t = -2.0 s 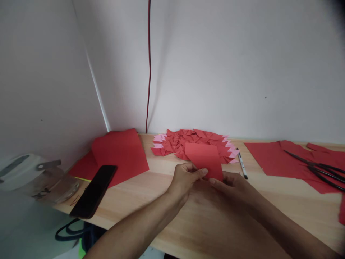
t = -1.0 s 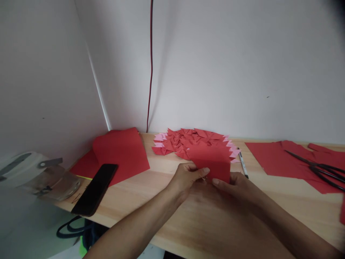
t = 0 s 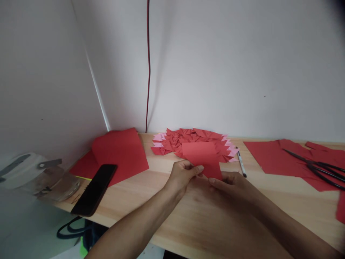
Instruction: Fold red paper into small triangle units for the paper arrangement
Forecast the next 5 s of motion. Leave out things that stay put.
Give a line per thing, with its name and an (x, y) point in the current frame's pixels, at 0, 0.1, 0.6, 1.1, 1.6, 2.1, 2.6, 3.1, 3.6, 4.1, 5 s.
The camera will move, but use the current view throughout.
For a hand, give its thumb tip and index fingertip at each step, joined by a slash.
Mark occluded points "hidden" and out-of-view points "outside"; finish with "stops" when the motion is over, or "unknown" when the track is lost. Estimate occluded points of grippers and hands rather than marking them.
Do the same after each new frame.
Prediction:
folded red paper sheet: (204, 157) (204, 157) (205, 158) (216, 166) (215, 167) (202, 155) (197, 151) (205, 157) (213, 158) (220, 158) (223, 193)
left hand: (206, 167)/(201, 172) (201, 162)/(197, 169) (195, 156)/(194, 159) (211, 170)/(208, 171) (212, 172)/(207, 174) (200, 160)/(194, 163) (202, 163)/(197, 170) (204, 164)/(199, 168) (223, 185)/(218, 181) (219, 180)/(214, 182) (209, 178)/(212, 184)
right hand: (208, 179)/(215, 193) (208, 178)/(215, 193) (208, 181)/(214, 194) (210, 176)/(207, 180) (208, 179)/(210, 184) (212, 177)/(216, 185) (211, 175)/(217, 186) (217, 177)/(211, 178) (213, 173)/(210, 173) (227, 162)/(234, 173) (219, 175)/(215, 179)

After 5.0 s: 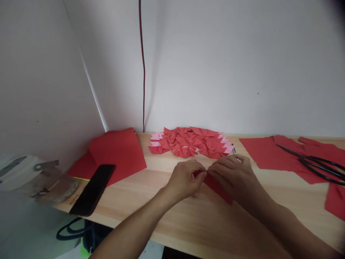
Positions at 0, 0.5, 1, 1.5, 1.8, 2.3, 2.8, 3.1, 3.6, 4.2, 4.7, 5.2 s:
folded red paper sheet: (218, 189) (216, 182) (221, 187) (226, 205) (222, 195) (223, 192) (227, 200) (234, 214) (231, 204) (223, 201) (224, 186) (218, 162)
left hand: (204, 175)/(207, 180) (198, 169)/(193, 175) (202, 173)/(197, 179) (206, 181)/(208, 185) (202, 175)/(200, 179) (199, 171)/(192, 178) (205, 177)/(201, 185) (206, 182)/(207, 189) (202, 176)/(198, 183) (202, 182)/(199, 186) (203, 175)/(196, 181) (204, 169)/(205, 173)
right hand: (213, 171)/(210, 176) (225, 166)/(226, 172) (227, 164)/(223, 167) (212, 174)/(214, 185) (218, 171)/(226, 181) (226, 173)/(244, 181) (224, 173)/(222, 179) (214, 178)/(221, 189) (217, 177)/(229, 188) (220, 180)/(231, 188) unknown

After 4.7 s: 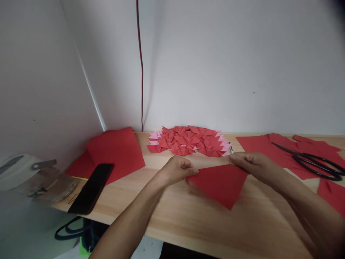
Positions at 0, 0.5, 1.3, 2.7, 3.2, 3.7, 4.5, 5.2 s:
folded red paper sheet: (221, 183) (216, 160) (220, 151) (188, 142) (180, 137) (187, 140) (192, 144) (192, 145)
black scissors: (305, 160) (305, 160) (305, 160) hidden hidden (225, 177) (222, 177) (222, 176)
left hand: (201, 172)/(194, 178) (202, 167)/(202, 170) (207, 175)/(208, 176) (184, 148)/(184, 150) (176, 142)/(175, 144) (184, 146)/(182, 148) (189, 150)/(189, 153) (190, 151)/(190, 154)

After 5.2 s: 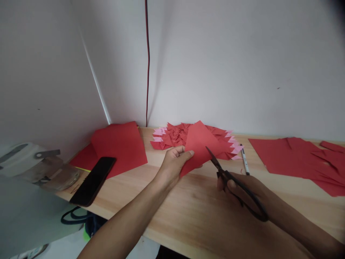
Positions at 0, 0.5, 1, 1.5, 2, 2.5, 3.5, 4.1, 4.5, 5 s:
folded red paper sheet: (199, 145) (199, 145) (199, 147) (204, 153) (204, 154) (204, 155) (208, 159) (208, 160) (209, 160) (211, 163)
left hand: (197, 152)/(196, 154) (196, 152)/(195, 154) (196, 152)/(195, 155) (201, 156)/(199, 160) (202, 158)/(199, 161) (202, 158)/(199, 161) (205, 162)/(203, 165) (205, 163)/(203, 165) (206, 164)/(206, 164) (209, 169)/(212, 164)
right hand: (224, 180)/(221, 193) (222, 182)/(224, 194) (223, 181)/(225, 194) (225, 185)/(223, 193) (223, 182)/(224, 193) (221, 179)/(225, 195) (225, 184)/(229, 197) (222, 180)/(231, 197) stops

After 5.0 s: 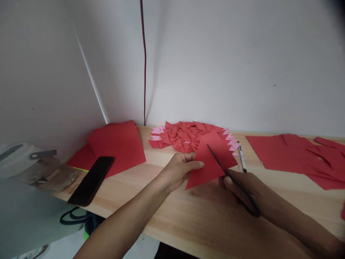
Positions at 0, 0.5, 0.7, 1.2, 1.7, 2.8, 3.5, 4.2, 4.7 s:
folded red paper sheet: (209, 160) (209, 161) (208, 162) (203, 169) (204, 173) (199, 174) (203, 175) (204, 177) (201, 172)
black scissors: (232, 181) (233, 179) (233, 179) (228, 184) (230, 187) stops
left hand: (206, 166)/(209, 161) (207, 165)/(209, 162) (208, 166)/(210, 164) (198, 152)/(197, 161) (200, 154)/(201, 163) (198, 154)/(197, 164) (200, 155)/(200, 163) (203, 158)/(203, 165) (202, 157)/(203, 162)
right hand: (222, 179)/(230, 194) (220, 181)/(234, 194) (219, 181)/(233, 193) (217, 184)/(231, 198) (218, 187)/(227, 199) (225, 184)/(233, 208) (222, 187)/(238, 205) (221, 186)/(236, 207) (220, 189)/(231, 202)

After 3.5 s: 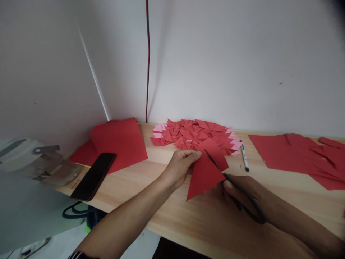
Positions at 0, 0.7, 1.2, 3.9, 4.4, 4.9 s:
folded red paper sheet: (205, 173) (207, 174) (204, 169) (209, 181) stops
left hand: (204, 153)/(203, 160) (206, 155)/(206, 163) (206, 155)/(205, 160) (211, 159)/(212, 166) (212, 160)/(213, 167) (209, 159)/(209, 166)
right hand: (226, 185)/(242, 202) (224, 184)/(239, 205) (223, 187)/(234, 200) unknown

